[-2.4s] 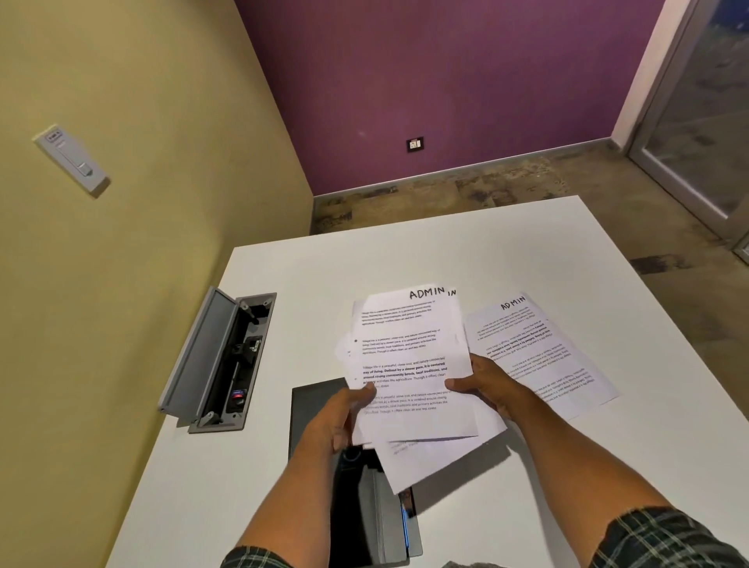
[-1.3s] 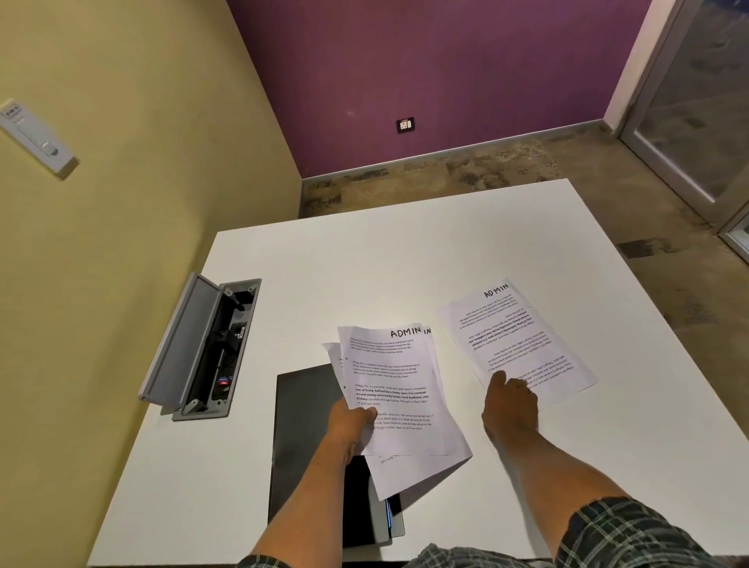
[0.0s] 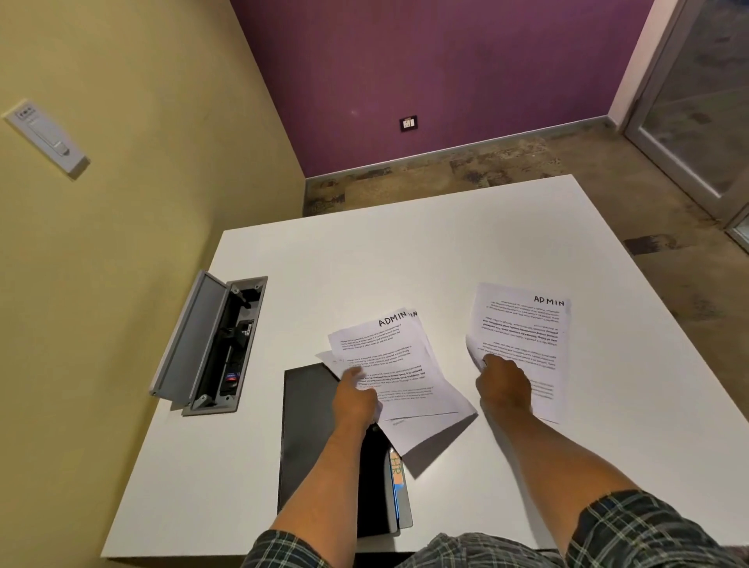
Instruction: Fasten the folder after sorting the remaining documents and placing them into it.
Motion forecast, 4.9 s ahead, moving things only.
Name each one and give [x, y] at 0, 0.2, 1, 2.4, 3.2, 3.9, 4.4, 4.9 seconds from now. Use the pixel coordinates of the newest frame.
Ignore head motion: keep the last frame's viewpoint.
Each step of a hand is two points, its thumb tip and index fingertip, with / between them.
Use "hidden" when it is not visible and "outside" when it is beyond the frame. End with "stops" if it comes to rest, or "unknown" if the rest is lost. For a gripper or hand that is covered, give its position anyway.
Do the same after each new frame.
stack of printed ADMIN papers: [396, 377] [398, 378] [408, 390] [435, 332] [451, 350] [452, 346] [447, 345] [451, 305]
single printed ADMIN sheet: [520, 349] [501, 334] [394, 355] hidden hidden hidden hidden hidden
left hand: [367, 397]/[358, 370] [367, 398]/[372, 379] [372, 370]/[375, 359] [401, 346]/[395, 329] [421, 365]/[409, 346] [413, 365]/[408, 353] [409, 367]/[407, 361] [417, 350]/[418, 344]
right hand: [492, 376]/[487, 373] [464, 341]/[461, 343] [433, 342]/[458, 324] [458, 349]/[455, 323] [473, 355]/[475, 332] [480, 360]/[482, 336] [477, 372]/[477, 350] [478, 320]/[477, 315]

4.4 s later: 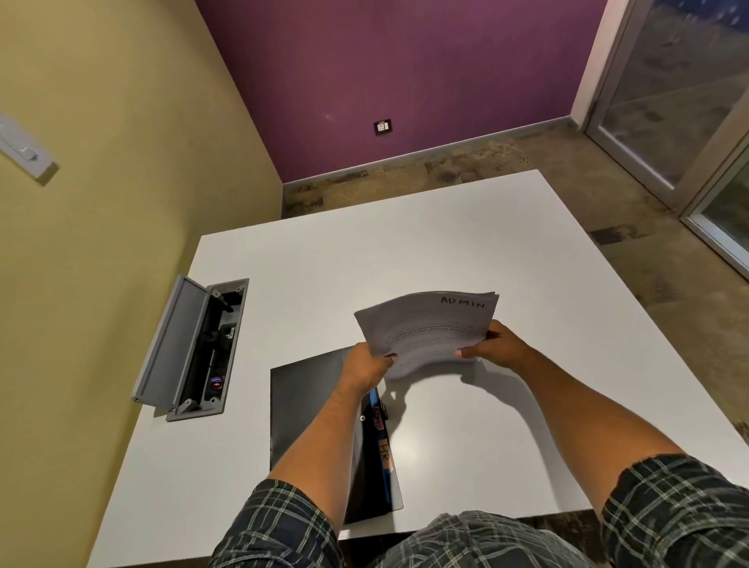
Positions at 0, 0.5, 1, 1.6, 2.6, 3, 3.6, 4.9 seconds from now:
stack of printed ADMIN papers: [427, 330] [429, 292] [418, 327] [400, 322] [436, 339] [438, 337] [444, 333] [446, 340]
black expanding folder with blue dividers: [328, 436] [328, 436] [328, 436] [328, 436] [308, 430] [311, 422] [337, 396] [334, 394]
left hand: [392, 354]/[391, 349] [399, 336]/[400, 331] [391, 347]/[390, 343] [358, 347]/[364, 370] [361, 437]/[348, 393] [357, 421]/[325, 390] [382, 391]/[332, 357] [379, 398]/[338, 378]
right hand: [457, 354]/[456, 333] [455, 304]/[454, 300] [435, 349]/[431, 332] [430, 358]/[431, 346] [453, 375]/[454, 364] [457, 373]/[458, 363] [464, 370]/[466, 361] [465, 376]/[465, 366]

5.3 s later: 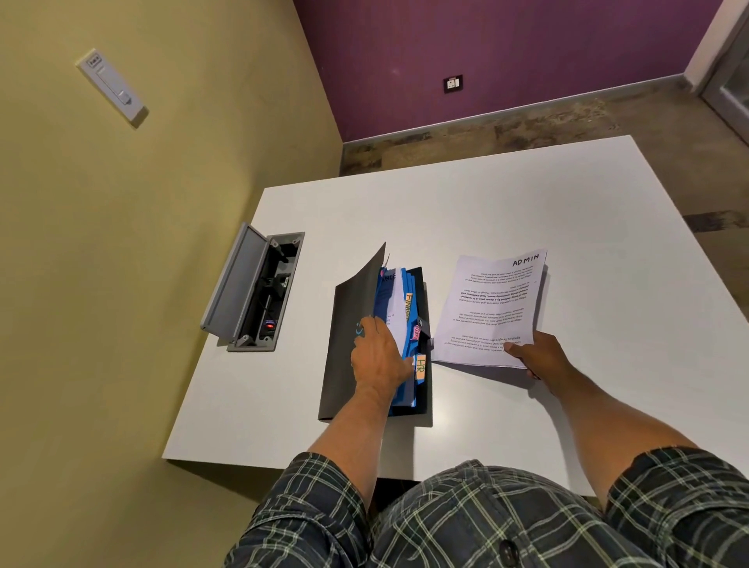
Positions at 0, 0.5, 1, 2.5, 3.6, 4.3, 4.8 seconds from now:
stack of printed ADMIN papers: [490, 310] [489, 307] [489, 212] [401, 273] [403, 293] [420, 299] [438, 296]
black expanding folder with blue dividers: [372, 342] [374, 341] [383, 330] [390, 322] [405, 323] [423, 316] [424, 311]
left hand: [414, 364]/[375, 329] [397, 362]/[374, 329] [385, 335]/[377, 315] [391, 311]/[372, 300] [415, 304]/[396, 298] [421, 313]/[410, 297] [433, 308]/[411, 294]
right hand: [508, 348]/[510, 339] [507, 343]/[510, 335] [501, 265]/[502, 255] [436, 272]/[434, 279] [416, 307]/[427, 310] [426, 304]/[434, 315] [461, 261]/[462, 255]

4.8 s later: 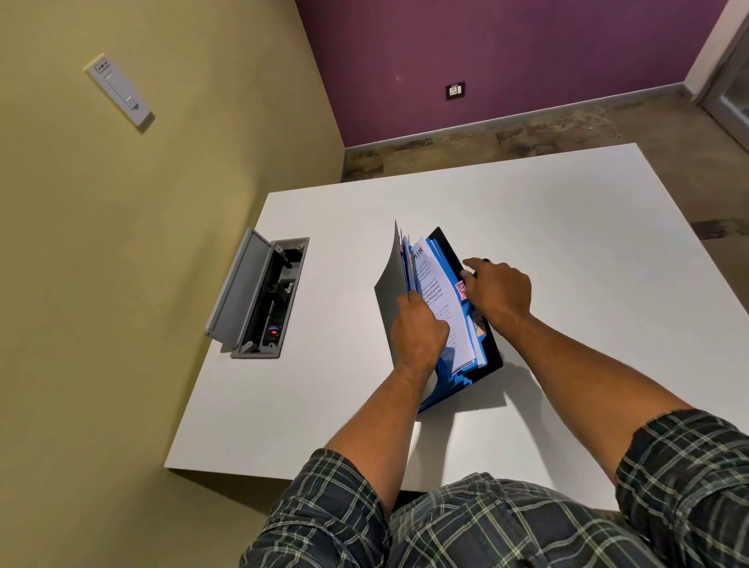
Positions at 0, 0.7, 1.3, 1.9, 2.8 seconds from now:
black expanding folder with blue dividers: [435, 320] [439, 320] [448, 335] [452, 348] [451, 349]
left hand: [443, 317]/[421, 302] [450, 322]/[431, 303] [494, 349]/[476, 311] [476, 414]/[475, 371] [467, 416]/[475, 372]
right hand: [471, 269]/[472, 263] [473, 307]/[478, 282] [494, 332]/[541, 281] [507, 353]/[509, 334] [494, 362]/[491, 346]

